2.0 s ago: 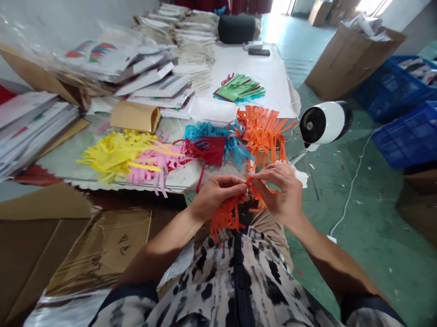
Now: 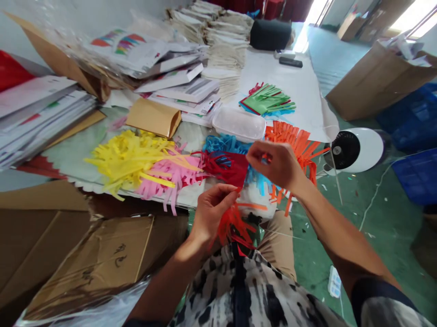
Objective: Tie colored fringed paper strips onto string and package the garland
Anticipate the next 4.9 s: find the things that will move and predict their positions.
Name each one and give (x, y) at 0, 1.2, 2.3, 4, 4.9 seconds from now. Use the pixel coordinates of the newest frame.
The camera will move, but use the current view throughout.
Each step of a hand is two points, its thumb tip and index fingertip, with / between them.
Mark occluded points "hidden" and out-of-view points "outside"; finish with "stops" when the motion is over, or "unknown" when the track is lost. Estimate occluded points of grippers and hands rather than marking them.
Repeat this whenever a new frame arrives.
orange fringed paper tassel: (232, 225) (246, 232) (294, 224) (329, 177) (329, 177)
left hand: (239, 193)/(237, 191) (271, 239)/(272, 235) (299, 233)/(294, 235) (275, 160)/(274, 160) (270, 149)/(278, 148)
right hand: (250, 156)/(249, 160) (282, 237)/(280, 243) (309, 236)/(301, 229) (371, 291)/(358, 291) (289, 157)/(289, 159)

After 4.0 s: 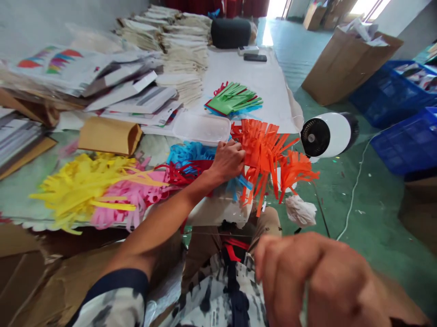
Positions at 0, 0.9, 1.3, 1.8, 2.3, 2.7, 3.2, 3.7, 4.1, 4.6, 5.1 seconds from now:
orange fringed paper tassel: (258, 153) (256, 153) (256, 153) (277, 126) (267, 186) (247, 227) (229, 267) (237, 218) (212, 208) (221, 216) (221, 217)
left hand: (244, 161)/(243, 161) (234, 151)/(242, 149) (244, 155)/(248, 147) (249, 159)/(244, 154) (225, 158)/(233, 148) (242, 224)/(228, 218) (229, 253)/(222, 235) (223, 254)/(219, 245) (176, 202)/(183, 186) (215, 238)/(224, 227) (214, 231)/(215, 230)
right hand: (289, 321)/(289, 315) (255, 156)/(255, 158) (256, 147)/(257, 150) (287, 93)/(292, 99) (285, 183)/(286, 186) (255, 236)/(257, 215) (231, 266)/(230, 232) (247, 201)/(265, 203) (242, 231)/(234, 237) (237, 233)/(228, 230) (240, 230)/(238, 225)

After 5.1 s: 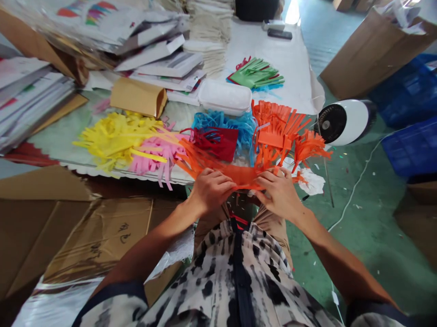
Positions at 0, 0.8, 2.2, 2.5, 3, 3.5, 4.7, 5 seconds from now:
left hand: (234, 187)/(233, 188) (231, 174)/(221, 173) (242, 195)/(248, 183) (242, 195)/(250, 184) (216, 181)/(213, 184) (241, 202)/(249, 190) (223, 177)/(216, 181) (227, 176)/(230, 172)
right hand: (256, 189)/(254, 186) (254, 178)/(259, 183) (280, 143)/(281, 143) (261, 182)/(257, 169) (261, 194)/(255, 184) (258, 200)/(251, 190) (253, 180)/(258, 183) (252, 185)/(242, 183)

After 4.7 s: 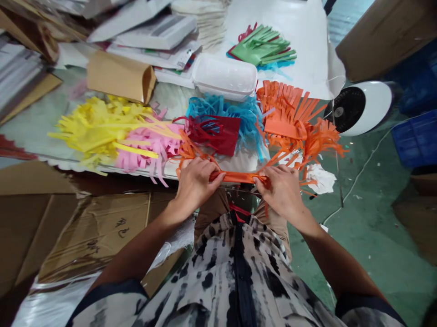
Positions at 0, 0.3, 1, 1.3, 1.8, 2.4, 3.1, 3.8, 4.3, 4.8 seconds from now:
orange fringed paper tassel: (239, 177) (238, 178) (244, 179) (233, 177) (247, 178) (242, 176) (243, 176) (248, 176) (245, 174) (241, 173)
left hand: (223, 174)/(215, 178) (227, 174)/(230, 169) (220, 185)/(238, 183) (193, 176)/(204, 179) (241, 180)/(240, 181) (229, 176)/(224, 177) (233, 178)/(241, 179) (241, 175)/(238, 176) (237, 173)/(231, 173) (226, 168)/(226, 166)
right hand: (257, 177)/(261, 180) (255, 183)/(244, 180) (260, 195)/(251, 184) (257, 185)/(252, 185) (253, 181)/(253, 182) (258, 176)/(258, 177) (253, 182)/(246, 180) (256, 178)/(255, 180) (254, 172)/(256, 174) (259, 171)/(261, 171)

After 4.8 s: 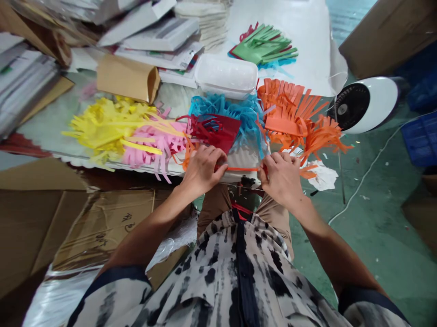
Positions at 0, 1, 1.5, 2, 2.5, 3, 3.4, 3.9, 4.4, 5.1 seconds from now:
orange fringed paper tassel: (242, 169) (235, 190) (233, 210) (266, 196) (245, 177) (238, 181) (222, 171) (217, 170) (228, 175) (237, 192)
left hand: (227, 165)/(227, 163) (226, 197)/(230, 193) (262, 190)/(257, 193) (277, 175)/(270, 172) (245, 146)/(236, 147) (245, 159)/(236, 155) (219, 146)/(217, 148) (215, 145)/(214, 151) (235, 168)/(233, 170) (251, 187)/(248, 192)
right hand: (260, 167)/(261, 168) (247, 188)/(242, 191) (270, 175)/(258, 176) (275, 154)/(270, 156) (255, 172)/(249, 175) (238, 141)/(239, 150) (236, 80)/(235, 81) (236, 72)/(235, 75) (240, 162)/(243, 159) (251, 184)/(255, 181)

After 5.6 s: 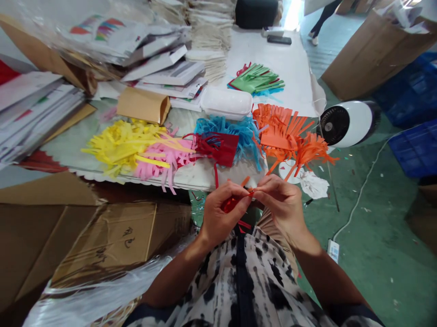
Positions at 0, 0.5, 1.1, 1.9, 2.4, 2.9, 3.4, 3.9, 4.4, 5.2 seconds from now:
orange fringed paper tassel: (239, 199) (239, 200) (239, 200) (241, 201) (242, 204) (242, 201) (257, 204) (292, 182) (300, 151) (297, 147)
dark red fringed paper sheet: (218, 148) (218, 148) (218, 148) (218, 148) (218, 148) (218, 148) (218, 148) (218, 148) (218, 148) (177, 123)
left hand: (251, 197)/(252, 200) (253, 195)/(254, 199) (255, 197)/(255, 197) (254, 198)/(256, 199) (256, 203)/(260, 204) (256, 198)/(256, 198) (266, 203)/(265, 206) (275, 199)/(274, 208) (245, 174)/(245, 176) (159, 121)/(161, 117)
right hand: (253, 194)/(258, 195) (254, 195)/(257, 194) (256, 194)/(255, 195) (262, 195)/(260, 195) (262, 200)/(260, 201) (262, 195)/(262, 197) (274, 194)/(273, 199) (322, 162)/(310, 171) (300, 164)/(291, 153) (248, 147)/(248, 149)

